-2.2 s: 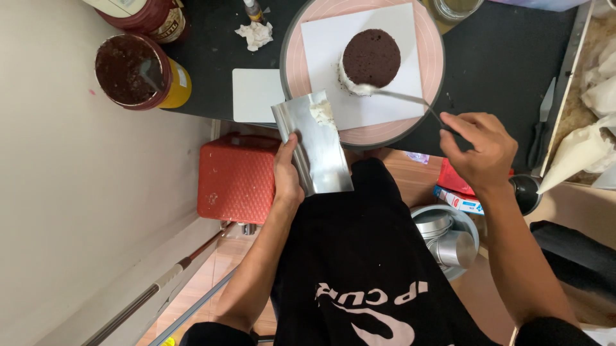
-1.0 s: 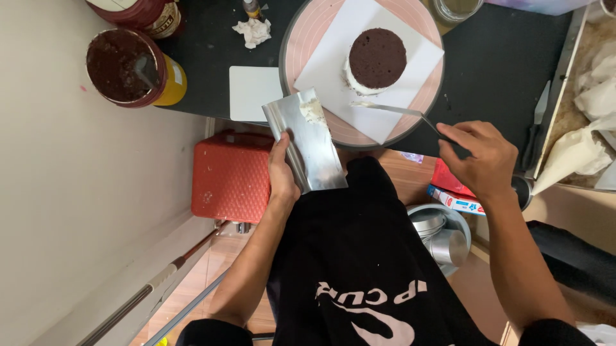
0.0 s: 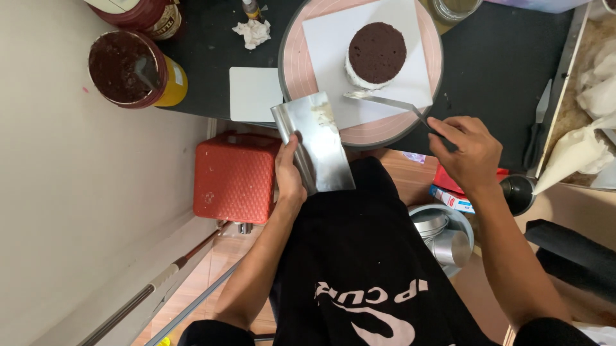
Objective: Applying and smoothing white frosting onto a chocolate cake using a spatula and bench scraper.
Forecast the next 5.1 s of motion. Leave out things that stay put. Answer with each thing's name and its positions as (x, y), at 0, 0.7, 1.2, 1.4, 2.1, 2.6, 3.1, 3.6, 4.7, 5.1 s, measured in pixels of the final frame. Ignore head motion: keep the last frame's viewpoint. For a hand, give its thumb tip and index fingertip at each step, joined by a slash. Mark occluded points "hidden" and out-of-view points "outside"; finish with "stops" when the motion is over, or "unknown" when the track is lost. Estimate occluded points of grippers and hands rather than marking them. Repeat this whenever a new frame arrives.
offset spatula with black handle: (409, 107) (416, 95) (408, 103) (411, 98) (411, 108) (398, 102) (427, 93) (407, 98) (377, 109) (422, 134)
metal bench scraper: (315, 143) (309, 146) (316, 152) (311, 144) (301, 136) (310, 148) (308, 146) (308, 146) (340, 149) (314, 145)
left hand: (292, 138)/(302, 133) (284, 137)/(297, 131) (293, 141)/(302, 135) (288, 136)/(296, 128) (279, 135)/(287, 126) (286, 139)/(300, 134) (283, 139)/(297, 132) (284, 138)/(297, 131) (310, 130)/(324, 128) (294, 124)/(312, 124)
right hand: (432, 134)/(430, 120) (439, 129)/(442, 116) (431, 132)/(431, 117) (432, 129)/(434, 113) (435, 136)/(435, 120) (419, 128)/(417, 114) (454, 123)/(454, 110) (430, 125)/(430, 111) (409, 129)/(397, 107) (447, 152)/(440, 130)

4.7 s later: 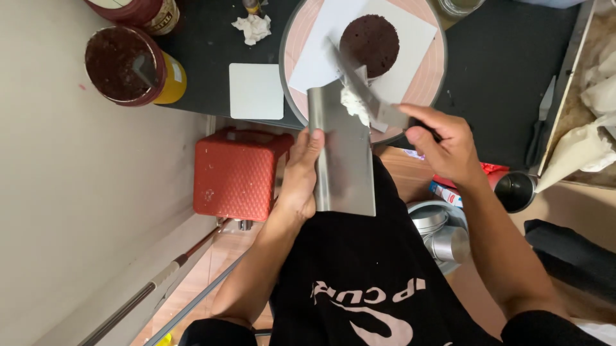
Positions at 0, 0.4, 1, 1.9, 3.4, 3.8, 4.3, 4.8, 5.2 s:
offset spatula with black handle: (380, 109) (425, 134) (396, 112) (427, 130) (525, 95) (467, 106) (445, 80) (418, 80) (453, 71)
metal bench scraper: (343, 149) (318, 144) (366, 163) (392, 181) (360, 136) (363, 142) (334, 162) (278, 137) (284, 160)
left hand: (314, 129)/(327, 127) (298, 123)/(315, 124) (359, 142)/(388, 140) (389, 158)/(399, 158) (336, 126)/(356, 116) (345, 143)/(335, 131) (318, 163)/(310, 148) (255, 137)/(270, 119) (265, 146)/(282, 136)
right hand: (413, 129)/(401, 107) (451, 152)/(443, 130) (414, 148)/(419, 124) (437, 161)/(440, 135) (507, 117)/(523, 102) (498, 124)/(505, 107) (469, 112)/(475, 88) (441, 95)/(445, 82) (474, 92)/(481, 66)

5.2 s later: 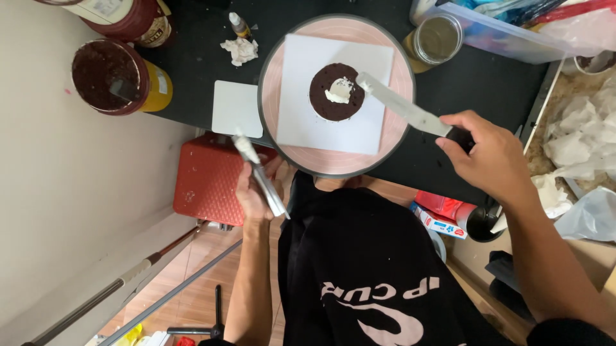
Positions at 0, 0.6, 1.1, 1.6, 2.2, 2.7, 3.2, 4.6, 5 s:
offset spatula with black handle: (422, 119) (375, 159) (382, 138) (384, 128) (368, 134) (394, 105) (381, 145) (391, 134) (377, 154)
metal bench scraper: (262, 177) (261, 158) (283, 164) (300, 174) (260, 152) (274, 178) (277, 160) (283, 174) (267, 158)
left hand: (246, 161)/(263, 154) (236, 157)/(258, 148) (259, 161)/(261, 159) (279, 169)/(273, 158) (236, 149)/(250, 137) (254, 170)/(272, 160) (254, 158)/(265, 147) (259, 168)/(271, 157) (242, 157)/(251, 142)
right hand: (438, 140)/(445, 118) (399, 168)/(392, 153) (399, 157)/(405, 143) (399, 153)/(405, 140) (396, 150)/(394, 132) (412, 130)/(416, 112) (409, 156)/(403, 143) (420, 148)/(416, 137) (399, 168)/(396, 151)

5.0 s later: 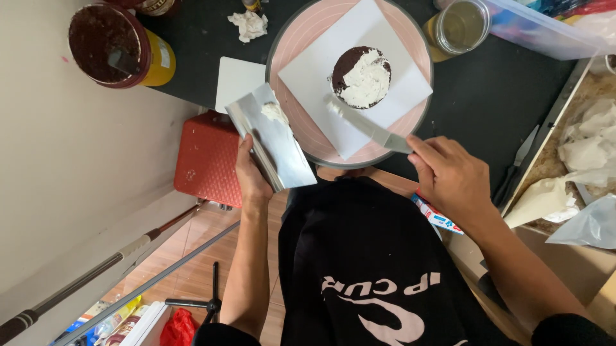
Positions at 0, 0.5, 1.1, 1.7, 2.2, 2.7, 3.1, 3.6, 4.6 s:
offset spatula with black handle: (390, 140) (399, 125) (412, 121) (383, 144) (395, 121) (405, 138) (433, 113) (385, 142) (408, 145)
metal bench scraper: (271, 139) (266, 139) (270, 146) (268, 147) (271, 144) (277, 149) (283, 155) (279, 156) (284, 157)
left hand: (246, 138)/(256, 122) (241, 137)/(252, 123) (247, 142)/(260, 129) (244, 143)/(267, 133) (247, 141)/(265, 130) (253, 146)/(272, 136) (257, 148)/(273, 138) (255, 150)/(273, 139) (260, 154)/(276, 144)
right hand: (413, 156)/(411, 139) (427, 140)/(424, 126) (440, 136)/(438, 122) (403, 161)/(403, 143) (425, 135)/(419, 124) (430, 154)/(429, 137) (449, 136)/(454, 121) (406, 159)/(405, 143) (429, 162)/(430, 146)

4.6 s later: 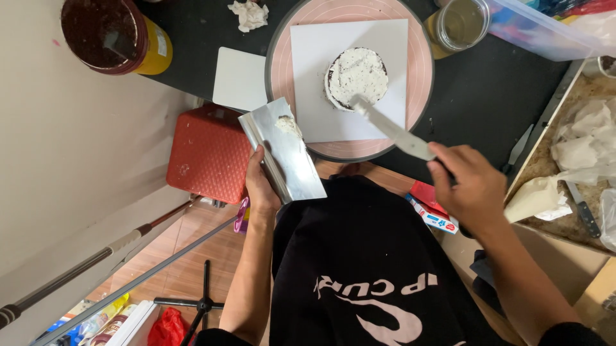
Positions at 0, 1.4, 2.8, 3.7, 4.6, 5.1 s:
offset spatula with black handle: (409, 143) (415, 100) (422, 102) (418, 93) (427, 97) (428, 118)
right hand: (430, 161)/(431, 145) (437, 116)/(437, 107) (454, 107)/(451, 91) (444, 106)/(444, 96) (455, 112)/(455, 104) (457, 132)/(457, 122)

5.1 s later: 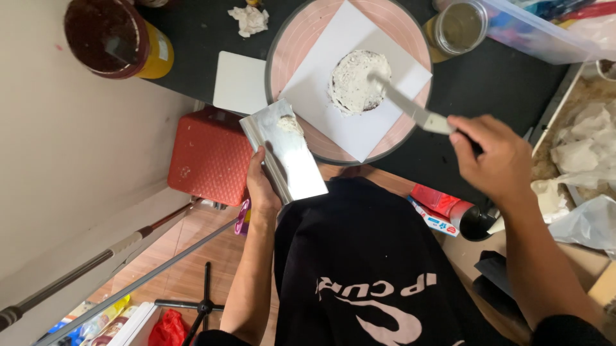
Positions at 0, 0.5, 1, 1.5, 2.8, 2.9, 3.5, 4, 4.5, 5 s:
offset spatula with black handle: (425, 118) (424, 127) (424, 129) (423, 130) (444, 93) (440, 101) (390, 142) (449, 150) (497, 123) (505, 136)
metal bench scraper: (285, 153) (293, 158) (290, 157) (293, 153) (278, 144) (281, 147) (296, 158) (366, 153) (447, 173) (447, 147)
left hand: (259, 148)/(274, 139) (268, 153)/(279, 143) (265, 154)/(277, 145) (267, 151)/(277, 141) (251, 144)/(264, 135) (254, 147)/(268, 139) (267, 148)/(281, 146) (352, 131)/(375, 145) (442, 148)/(451, 161) (433, 122)/(440, 136)
right hand: (455, 132)/(454, 122) (450, 141)/(449, 131) (450, 145)/(450, 134) (449, 143)/(447, 133) (469, 112)/(471, 101) (470, 118)/(473, 107) (419, 156)/(412, 141) (486, 165)/(482, 149) (505, 159)/(467, 161) (489, 154)/(499, 148)

